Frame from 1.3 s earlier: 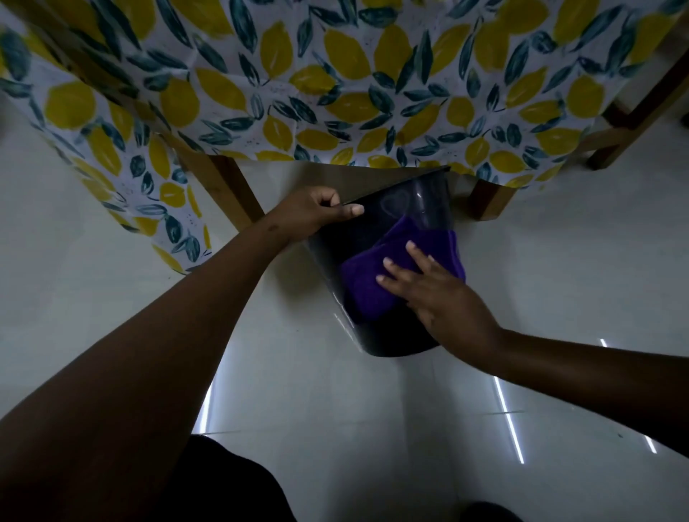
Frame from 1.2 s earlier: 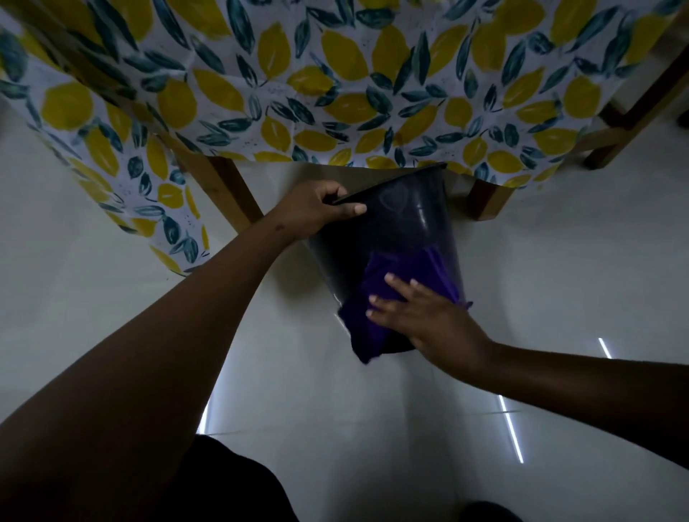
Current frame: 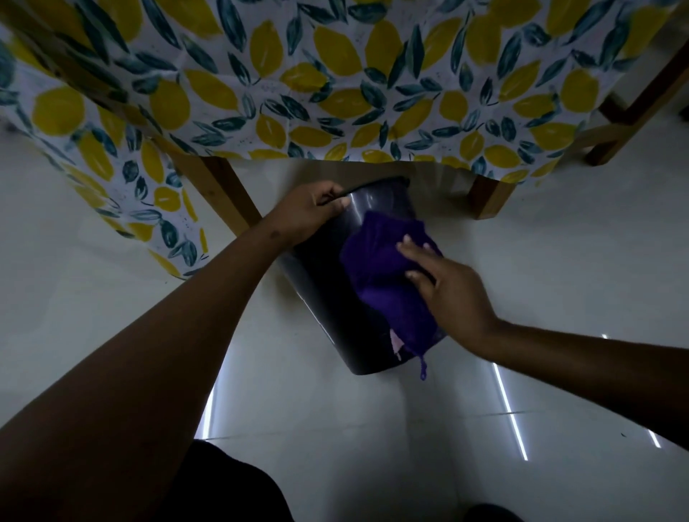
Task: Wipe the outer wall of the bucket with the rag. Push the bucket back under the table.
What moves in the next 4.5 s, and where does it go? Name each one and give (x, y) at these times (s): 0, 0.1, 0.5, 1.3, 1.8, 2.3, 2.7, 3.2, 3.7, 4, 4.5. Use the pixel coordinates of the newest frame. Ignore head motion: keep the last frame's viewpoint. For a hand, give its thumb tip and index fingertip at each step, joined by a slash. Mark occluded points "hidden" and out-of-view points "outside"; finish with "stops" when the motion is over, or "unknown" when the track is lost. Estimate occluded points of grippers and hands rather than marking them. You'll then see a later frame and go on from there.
black plastic bucket: (358, 276) (351, 279) (360, 287) (352, 304) (346, 294) (359, 282) (366, 262) (365, 269) (370, 281) (381, 296) (381, 276)
purple rag: (394, 280) (389, 296) (391, 272) (379, 293) (384, 315) (448, 217) (457, 158) (437, 225) (454, 265) (459, 260) (464, 242)
left hand: (349, 200)/(347, 206) (349, 203)/(346, 205) (349, 215)/(348, 217) (354, 216)/(333, 231) (356, 206)/(339, 220) (373, 208)/(349, 222) (401, 248)/(378, 248) (387, 291)/(371, 289) (338, 310)/(342, 288) (292, 273)/(289, 259) (317, 252)/(306, 225)
right hand: (409, 274)/(400, 242) (395, 305)/(375, 277) (411, 260)/(399, 229) (400, 296)/(380, 268) (405, 310)/(381, 291) (476, 203)/(458, 185) (492, 145)/(483, 119) (455, 221)/(449, 199) (450, 242)/(460, 234) (454, 239)/(467, 233) (449, 212)/(453, 202)

